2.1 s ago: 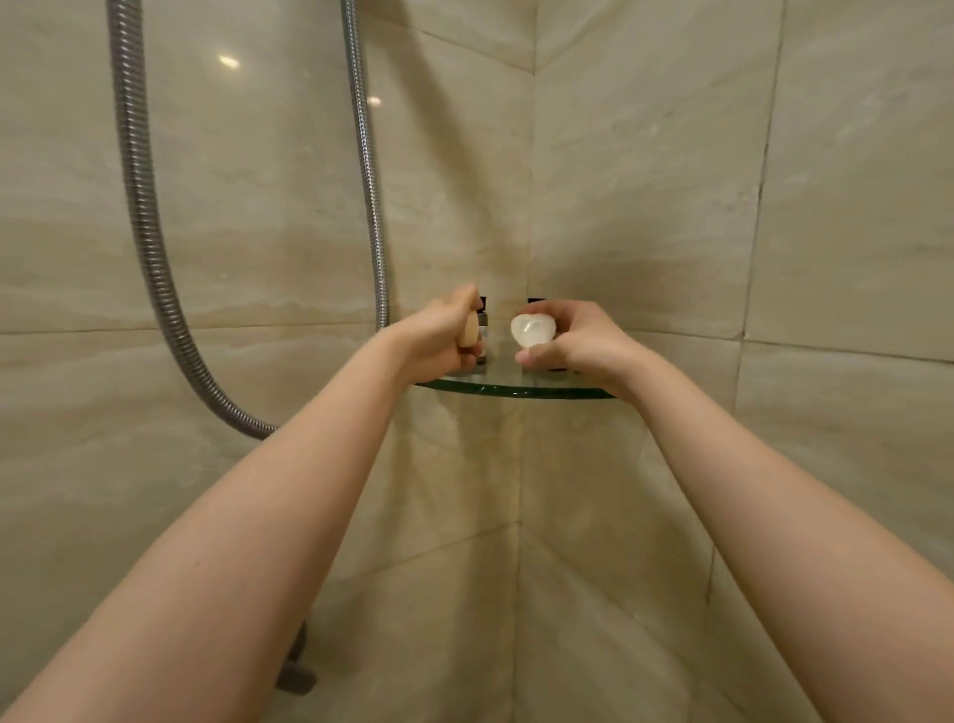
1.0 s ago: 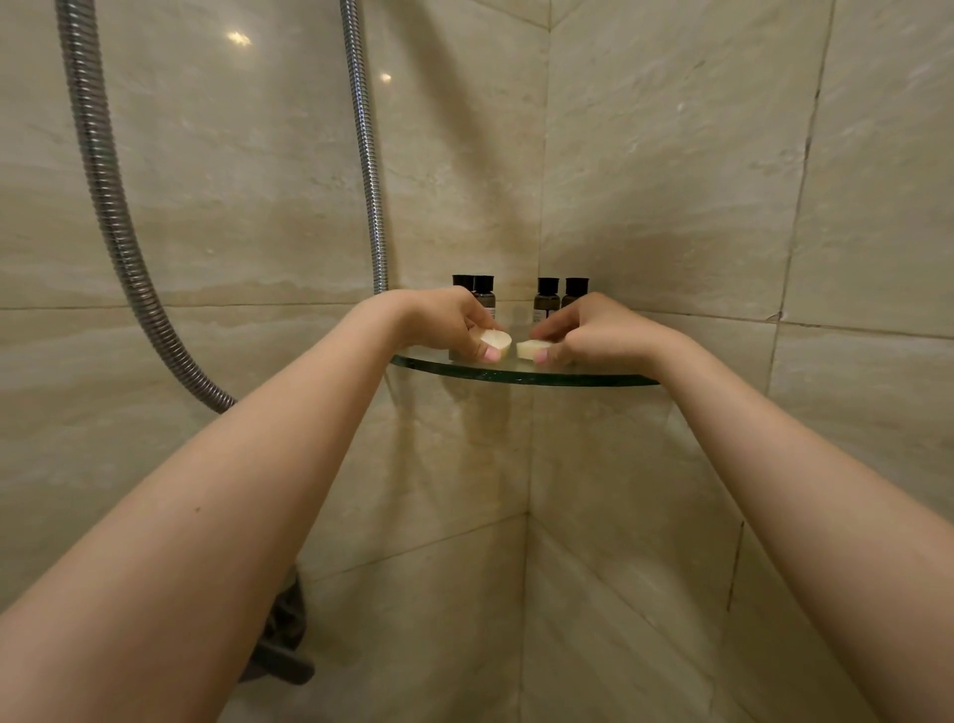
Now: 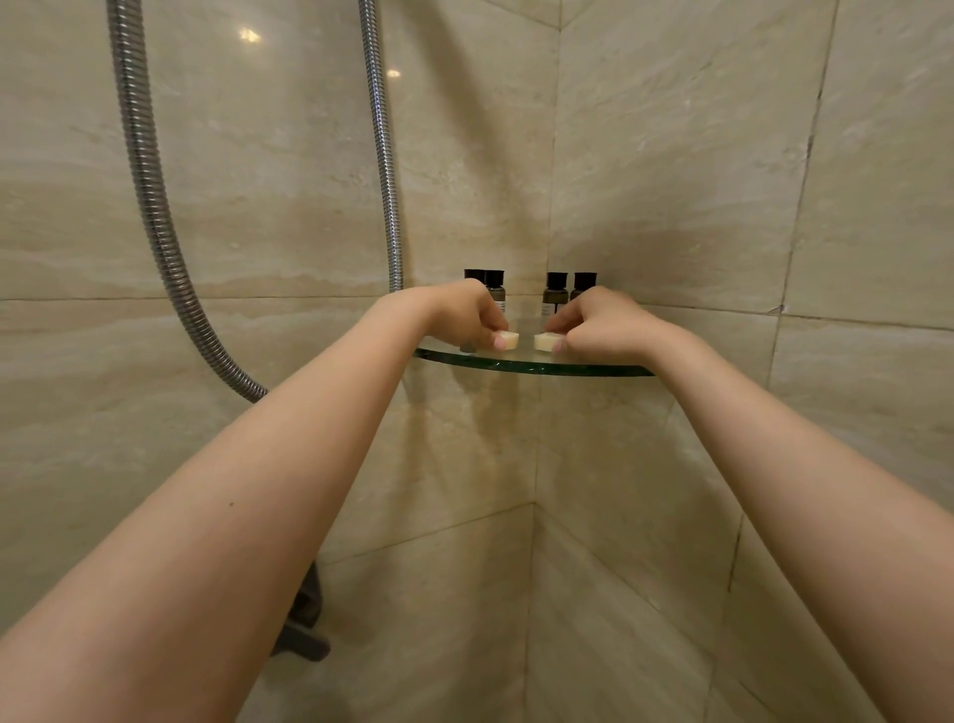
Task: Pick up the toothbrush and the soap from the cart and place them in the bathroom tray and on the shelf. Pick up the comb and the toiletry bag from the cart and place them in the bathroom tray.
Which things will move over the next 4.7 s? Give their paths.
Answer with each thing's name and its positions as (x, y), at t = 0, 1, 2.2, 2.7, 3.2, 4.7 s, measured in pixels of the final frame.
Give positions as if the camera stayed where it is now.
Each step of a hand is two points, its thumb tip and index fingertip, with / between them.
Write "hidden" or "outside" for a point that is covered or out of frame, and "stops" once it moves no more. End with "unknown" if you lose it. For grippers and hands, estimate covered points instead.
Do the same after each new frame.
left hand: (503, 343)/(508, 331) (427, 269)/(450, 282) unknown
right hand: (560, 344)/(541, 329) (496, 296)/(472, 277) unknown

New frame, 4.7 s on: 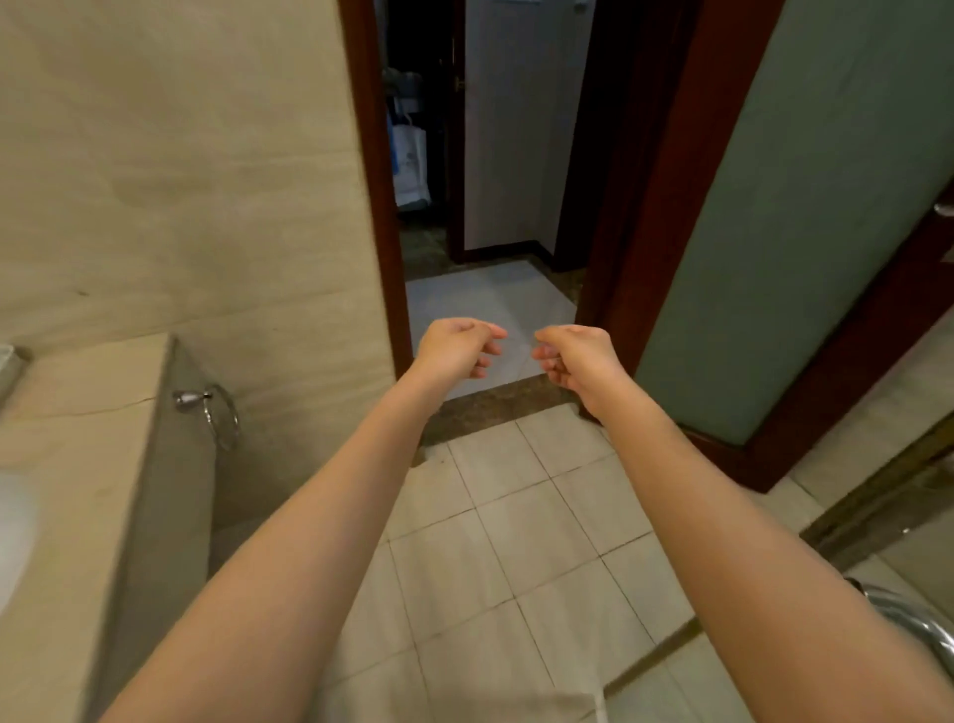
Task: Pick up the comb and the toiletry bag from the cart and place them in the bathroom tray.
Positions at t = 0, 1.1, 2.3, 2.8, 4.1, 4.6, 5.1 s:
left hand: (484, 325)/(504, 334) (479, 184)/(488, 182) (459, 128)/(466, 125) (442, 108)/(448, 104) (400, 83)/(401, 80) (399, 79)/(401, 76) (399, 76)/(400, 72)
right hand: (538, 339)/(534, 341) (506, 190)/(504, 191) (478, 127)/(478, 125) (460, 111)/(458, 110) (411, 83)/(411, 82) stops

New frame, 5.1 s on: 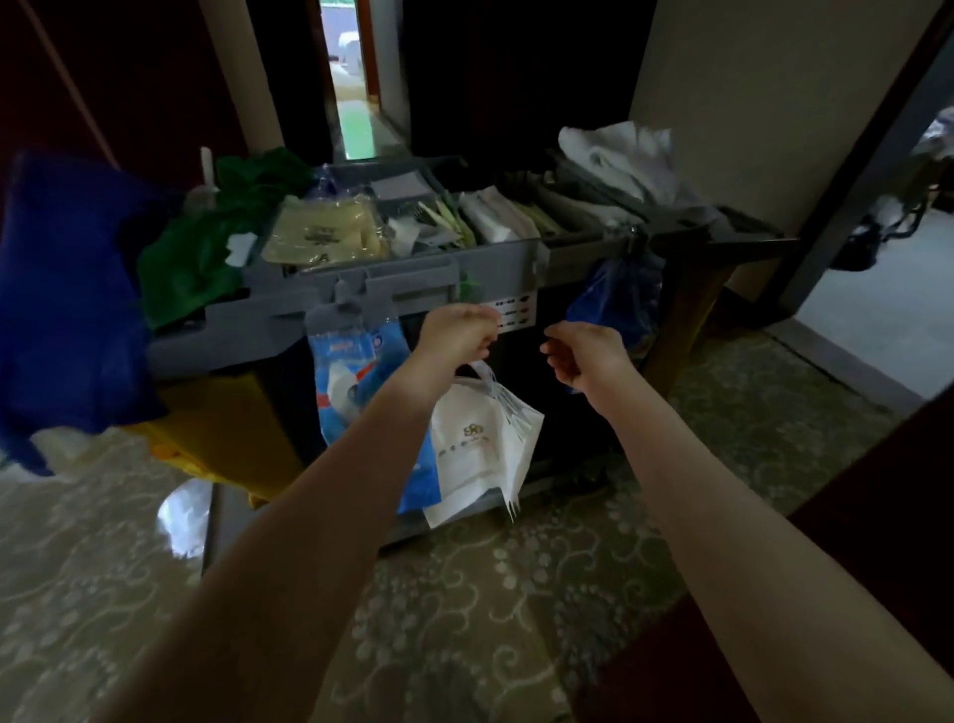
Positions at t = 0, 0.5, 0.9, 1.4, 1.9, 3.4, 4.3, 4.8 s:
long yellow comb packets: hidden hidden hidden (529, 217) (547, 222) (446, 191) (464, 201) (464, 202)
left hand: (490, 334)/(503, 324) (508, 231)/(523, 227) (503, 195)/(511, 185) (479, 184)/(485, 178) (504, 188)/(508, 186) (400, 206)/(402, 211) (446, 216)/(442, 228) (442, 219)/(442, 225)
right hand: (548, 332)/(547, 338) (546, 239)/(546, 238) (545, 196)/(541, 201) (514, 213)/(530, 220) (529, 210)/(538, 219) (431, 194)/(427, 196) (450, 206)/(458, 203) (446, 213)/(454, 206)

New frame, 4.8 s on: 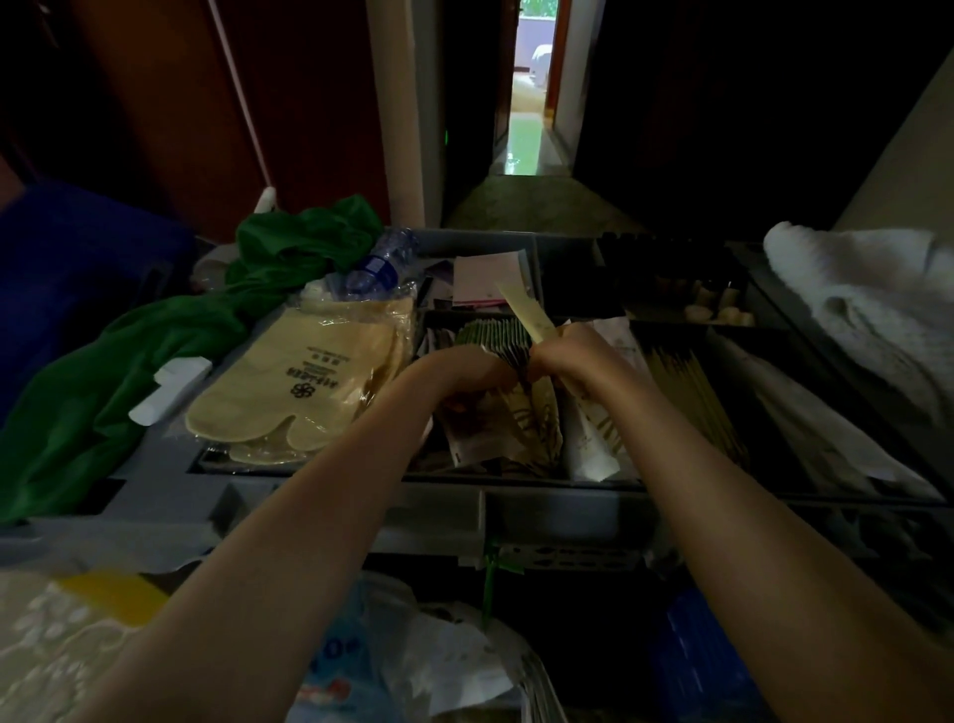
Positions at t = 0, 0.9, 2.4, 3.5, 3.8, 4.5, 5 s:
long yellow comb packets: (558, 358) (553, 358) (574, 324) (626, 374) (721, 454) outside hidden
short yellow toiletry packets: (519, 402) (514, 378) (521, 333) (559, 337) (595, 381) outside hidden
left hand: (509, 382)/(505, 393) (519, 394)/(504, 378) (547, 302)/(500, 325) (569, 310)/(577, 339) (671, 358)/(671, 396) outside unknown
right hand: (518, 374)/(542, 352) (527, 367)/(549, 344) (537, 307)/(561, 300) (596, 335)/(588, 343) (706, 393)/(700, 402) outside unknown

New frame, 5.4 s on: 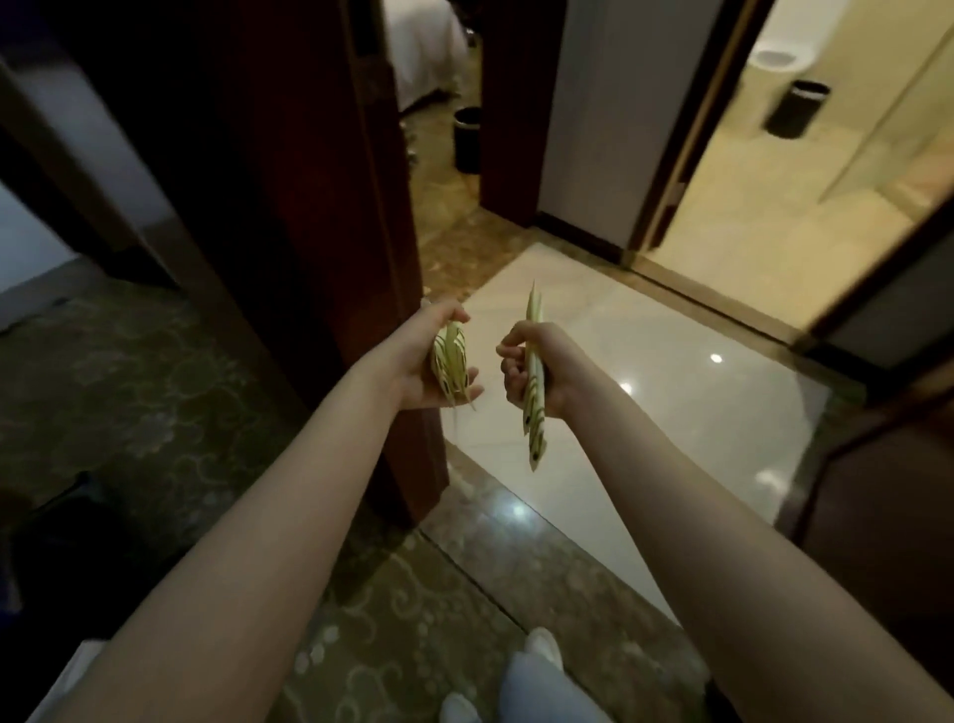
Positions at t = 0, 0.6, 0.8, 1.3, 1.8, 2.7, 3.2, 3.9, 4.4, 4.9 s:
long yellow comb packets: (534, 380) (813, 325) (889, 294) (861, 185) (875, 126) (933, 41) outside outside outside outside
short yellow toiletry packets: (450, 361) (740, 278) (822, 241) (811, 142) (828, 92) (918, 10) outside outside outside outside
left hand: (476, 323)/(472, 344) (791, 246)/(756, 285) (878, 206)/(841, 250) (847, 117)/(832, 148) (860, 73)/(844, 95) outside/(940, 7) outside outside outside outside
right hand: (501, 351)/(511, 356) (781, 294)/(787, 296) (854, 266)/(859, 268) (837, 169)/(839, 168) (859, 114)/(840, 118) (943, 29)/(922, 33) outside outside outside outside

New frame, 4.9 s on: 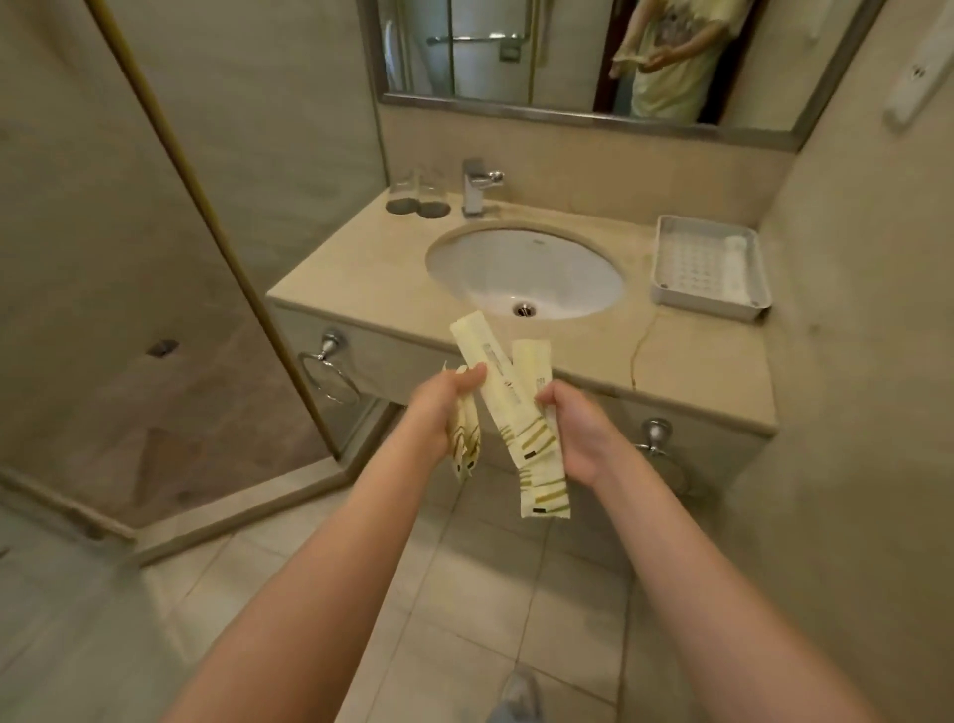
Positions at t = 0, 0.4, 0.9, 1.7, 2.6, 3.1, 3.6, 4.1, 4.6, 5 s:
long yellow comb packets: (525, 417) (581, 318) (605, 254) (680, 247) (710, 252) stops
short yellow toiletry packets: (464, 428) (524, 333) (572, 268) (657, 266) (685, 254) (688, 237) (673, 230) stops
left hand: (490, 371)/(487, 382) (553, 294)/(558, 305) (602, 241)/(599, 244) (680, 245)/(677, 253) (697, 239)/(702, 243) (688, 220)/(700, 223) (667, 238)/(672, 224) (664, 243)/(677, 230) (656, 233)/(670, 224) (652, 243)/(671, 240)
right hand: (530, 401)/(501, 393) (597, 303)/(590, 304) (609, 237)/(596, 228) (679, 261)/(672, 260) (719, 259)/(720, 259) (686, 229)/(677, 241) (675, 234)/(683, 236) (690, 241)/(695, 235) (699, 242)/(691, 238) (702, 260)/(693, 256)

